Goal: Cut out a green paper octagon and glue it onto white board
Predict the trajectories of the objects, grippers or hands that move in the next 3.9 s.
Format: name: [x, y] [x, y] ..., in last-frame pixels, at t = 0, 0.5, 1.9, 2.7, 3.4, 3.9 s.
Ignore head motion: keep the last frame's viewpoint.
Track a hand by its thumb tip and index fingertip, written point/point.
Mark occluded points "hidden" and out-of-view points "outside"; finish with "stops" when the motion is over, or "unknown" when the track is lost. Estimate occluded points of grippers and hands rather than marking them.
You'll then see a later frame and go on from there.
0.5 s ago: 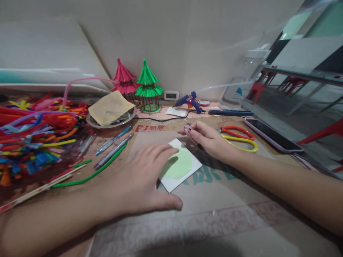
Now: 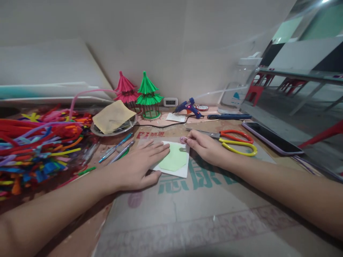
small pink eraser: [183, 141] [181, 142] [169, 156] [171, 163] [172, 152] [180, 139]
left hand: [159, 173]/[170, 152] [161, 172]/[168, 153] [166, 174]/[170, 146] stops
right hand: [185, 139]/[189, 145] [182, 141]/[186, 145] [173, 155]/[169, 157] [175, 162]/[173, 165] [175, 153]/[174, 154] [181, 141]/[181, 142]

